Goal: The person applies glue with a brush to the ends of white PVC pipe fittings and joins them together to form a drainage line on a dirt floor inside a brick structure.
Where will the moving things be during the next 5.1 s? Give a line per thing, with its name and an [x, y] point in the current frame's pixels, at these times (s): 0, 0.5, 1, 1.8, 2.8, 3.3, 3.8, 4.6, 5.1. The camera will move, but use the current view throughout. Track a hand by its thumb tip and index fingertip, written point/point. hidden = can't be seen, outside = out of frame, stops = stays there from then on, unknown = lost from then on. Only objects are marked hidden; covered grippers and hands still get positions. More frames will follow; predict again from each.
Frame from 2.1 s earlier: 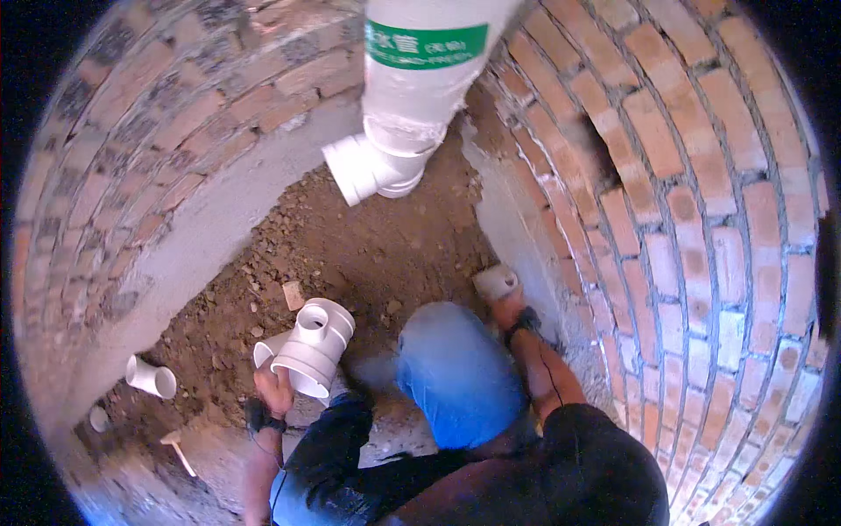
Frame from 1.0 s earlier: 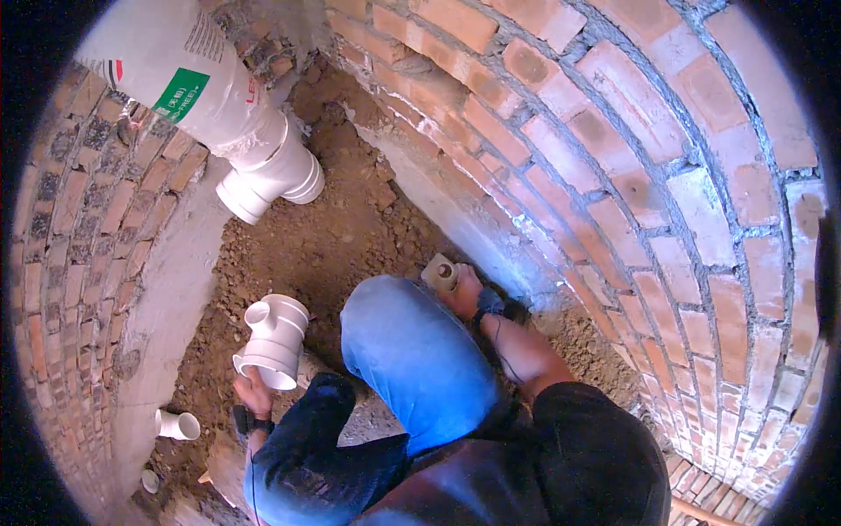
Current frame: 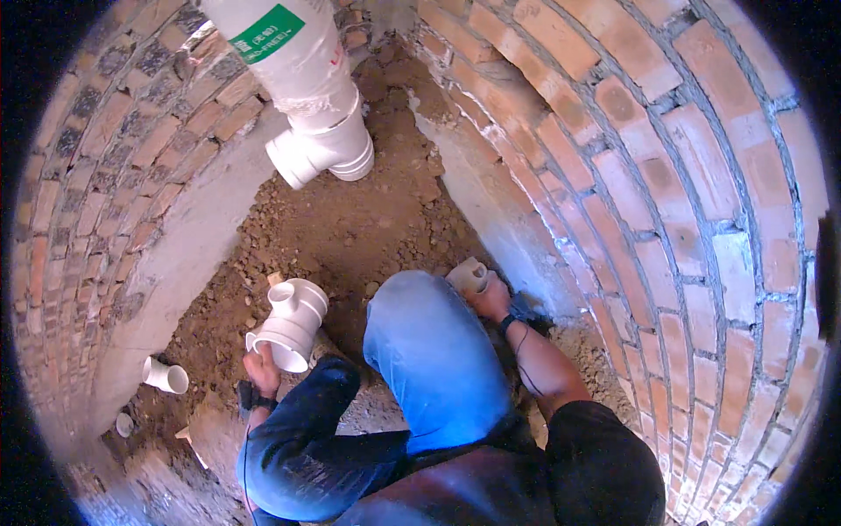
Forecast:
white PVC tee fitting: [290, 323] [295, 320] [287, 321] [290, 319] [295, 321] [300, 323] [308, 316] [305, 302] [314, 272]
left hand: [265, 340]/[272, 344] [269, 332]/[273, 343] [262, 334]/[271, 347] [266, 335]/[273, 345] [267, 337]/[270, 342] [271, 337]/[278, 344] [276, 332]/[282, 336] [288, 321]/[289, 313] [314, 319]/[315, 327]
right hand: [466, 287]/[483, 272] [457, 296]/[473, 291] [464, 287]/[484, 273] [463, 293]/[479, 279] [480, 315]/[495, 289] [458, 313]/[490, 282] [492, 335]/[490, 322] [331, 283]/[334, 286] [335, 251]/[337, 254]

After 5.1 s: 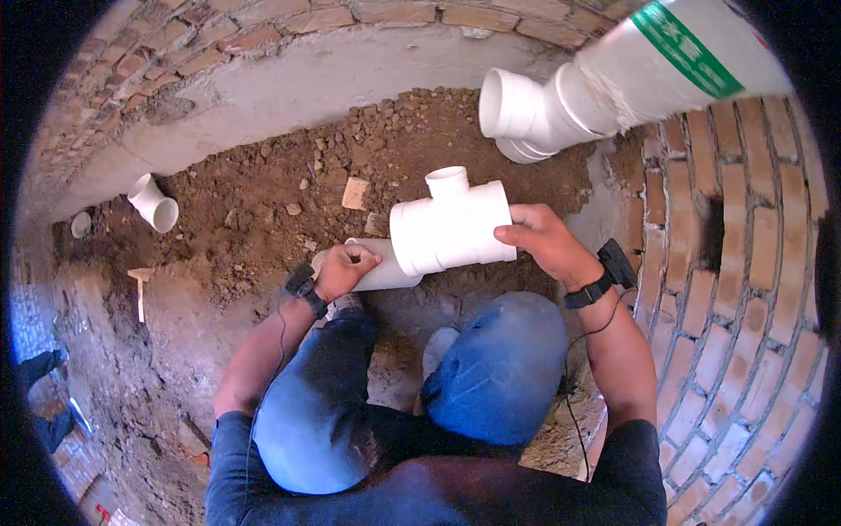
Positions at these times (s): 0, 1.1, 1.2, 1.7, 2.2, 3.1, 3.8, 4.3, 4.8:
white PVC tee fitting: [451, 227] [365, 239] [355, 241] [356, 248] [414, 264] [386, 285] [321, 290] [349, 295] [412, 279]
short white PVC pipe: [384, 266] [384, 266] [384, 266] [384, 266] [384, 266] [384, 266] [385, 257] [397, 201] [429, 193]
left hand: [379, 257]/[373, 263] [329, 240]/[348, 229] [324, 238]/[340, 225] [324, 242]/[340, 234] [340, 240]/[342, 222] [357, 290]/[368, 282] [283, 279]/[294, 272] [327, 259]/[301, 207] [387, 215]/[400, 218]
right hand: [498, 229]/[486, 227] [406, 235]/[405, 235] [396, 241]/[395, 242] [405, 254]/[406, 253] [419, 199]/[421, 212] [395, 220]/[397, 212] [414, 249]/[405, 250] [442, 204]/[426, 193] [479, 207]/[459, 188]

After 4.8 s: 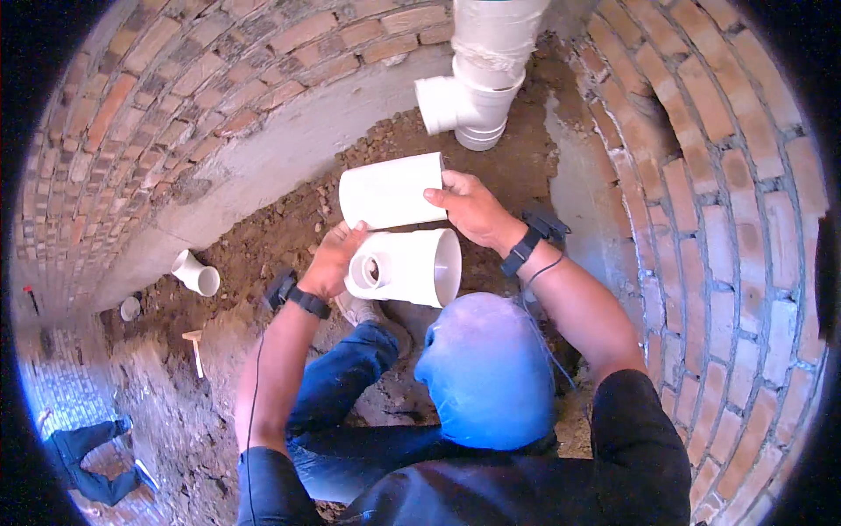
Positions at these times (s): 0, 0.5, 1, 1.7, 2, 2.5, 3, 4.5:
white PVC tee fitting: [403, 267] [430, 291] [419, 292] [430, 294] [421, 290] [416, 292] [414, 293] [422, 295]
short white PVC pipe: [392, 192] [425, 224] [404, 227] [414, 229] [402, 226] [394, 229] [392, 230] [403, 234]
square glue bottle: [534, 281] [534, 281] [534, 281] [534, 281] [535, 282] [532, 252] [514, 262] [494, 255]
wooden-handled glue brush: hidden hidden [539, 284] [539, 284] [539, 285] [540, 256] [521, 266] hidden
left hand: [366, 219]/[382, 221] [396, 248]/[405, 251] [377, 252]/[391, 256] [390, 253]/[400, 256] [379, 252]/[389, 253] [372, 255]/[383, 256] [369, 254]/[380, 253] [380, 257]/[390, 259]
right hand: [427, 187]/[412, 180] [480, 198]/[484, 194] [536, 299]/[555, 287] [531, 290]/[557, 268] [524, 294]/[550, 275] [532, 268]/[543, 241] [519, 278]/[524, 246] [497, 269]/[497, 259]

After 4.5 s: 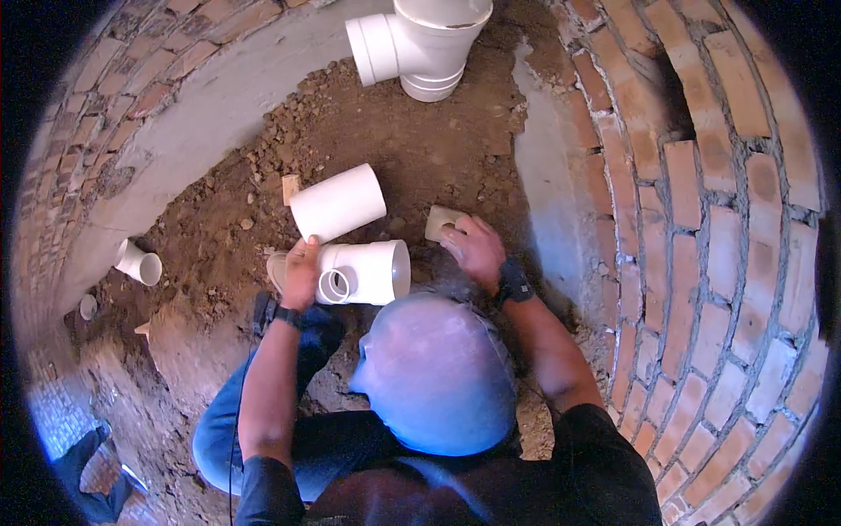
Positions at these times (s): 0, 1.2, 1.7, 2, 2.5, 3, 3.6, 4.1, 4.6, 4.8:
white PVC tee fitting: [363, 272] [367, 272] [374, 278] [371, 277] [354, 281] [348, 287] [353, 287] [344, 280] [339, 292] [342, 293]
short white PVC pipe: [338, 204] [350, 199] [358, 200] [347, 190] [337, 178] [341, 183] [348, 190] [324, 181] [335, 186] [337, 194]
wooden-handled glue brush: hidden [484, 219] [420, 152] [425, 177] [422, 184] [421, 135] [413, 134] [405, 186] [414, 138] [397, 132]
left hand: [311, 233]/[324, 232] [321, 226]/[334, 231] [327, 228]/[344, 235] [318, 222]/[335, 223] [299, 216]/[319, 212] [300, 216]/[320, 219] [311, 220]/[327, 229] [292, 213]/[315, 213] [293, 217]/[311, 218] [300, 222]/[320, 225]
right hand: [447, 241]/[448, 229] [527, 211]/[517, 208] [464, 135]/[457, 135] [466, 162]/[460, 159] [463, 176]/[454, 174] [461, 115]/[448, 118] [450, 103]/[445, 106] [444, 172]/[439, 167] [452, 118]/[440, 121] [451, 100]/[437, 105]

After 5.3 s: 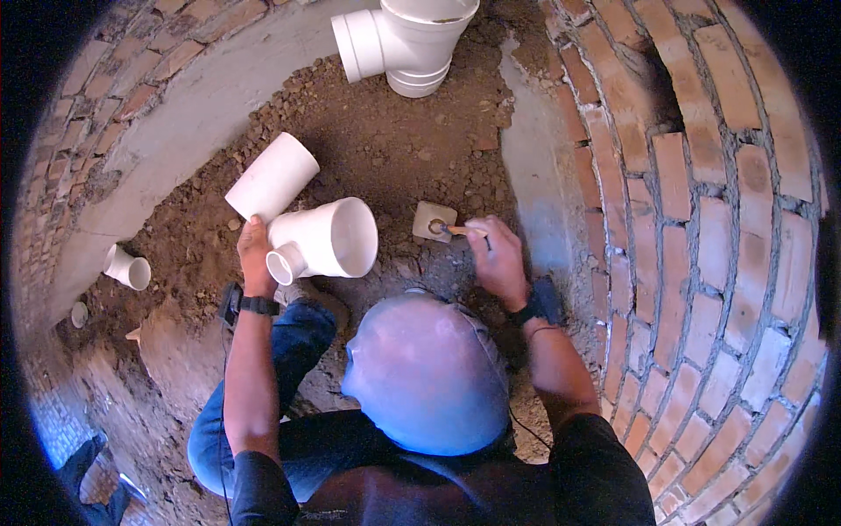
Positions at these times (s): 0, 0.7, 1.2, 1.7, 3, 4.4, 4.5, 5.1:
white PVC tee fitting: [323, 241] [332, 237] [339, 232] [344, 236] [342, 231] [324, 220] [321, 224] [257, 297]
short white PVC pipe: [272, 179] [274, 180] [280, 168] [283, 176] [278, 171] [258, 161] [256, 156] [304, 179]
wooden-handled glue brush: [459, 230] [464, 226] [412, 208] [409, 226] [415, 203] [449, 233] [438, 232] [438, 232]
left hand: [256, 212]/[272, 211] [265, 213]/[280, 212] [270, 205]/[283, 205] [272, 210]/[287, 210] [265, 208]/[282, 208] [243, 201]/[258, 198] [240, 198]/[254, 195] [230, 192]/[252, 193]
right hand: [472, 229]/[471, 221] [493, 215]/[492, 213] [445, 204]/[441, 196] [451, 202]/[433, 202] [437, 213]/[437, 201] [446, 238]/[449, 223] [446, 237]/[448, 216] [244, 185]/[219, 148]

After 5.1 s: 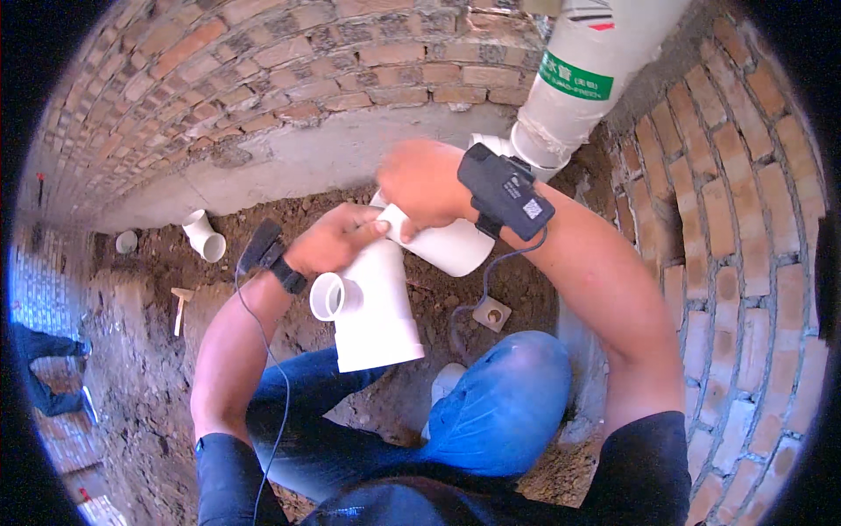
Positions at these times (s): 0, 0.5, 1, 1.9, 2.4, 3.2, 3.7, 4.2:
white PVC tee fitting: [372, 302] [314, 248] [328, 242] [327, 261] [331, 265] [414, 273] [630, 277] [640, 314]
short white PVC pipe: [440, 239] [504, 185] [488, 248] [493, 271] [502, 268] [588, 281] [720, 304] [719, 305]
left hand: [388, 225]/[396, 233] [259, 209]/[256, 206] [246, 202]/[254, 194] [239, 221]/[246, 215] [238, 227]/[243, 218] [330, 263]/[358, 203] [610, 254]/[582, 167] [631, 360]/[571, 223]
right hand: [405, 225]/[391, 193] [542, 178]/[530, 179] [554, 240]/[528, 227] [566, 277]/[543, 261] [578, 262]/[546, 244] [657, 260]/[623, 254] [624, 376]/[626, 367] [579, 346]/[578, 338]

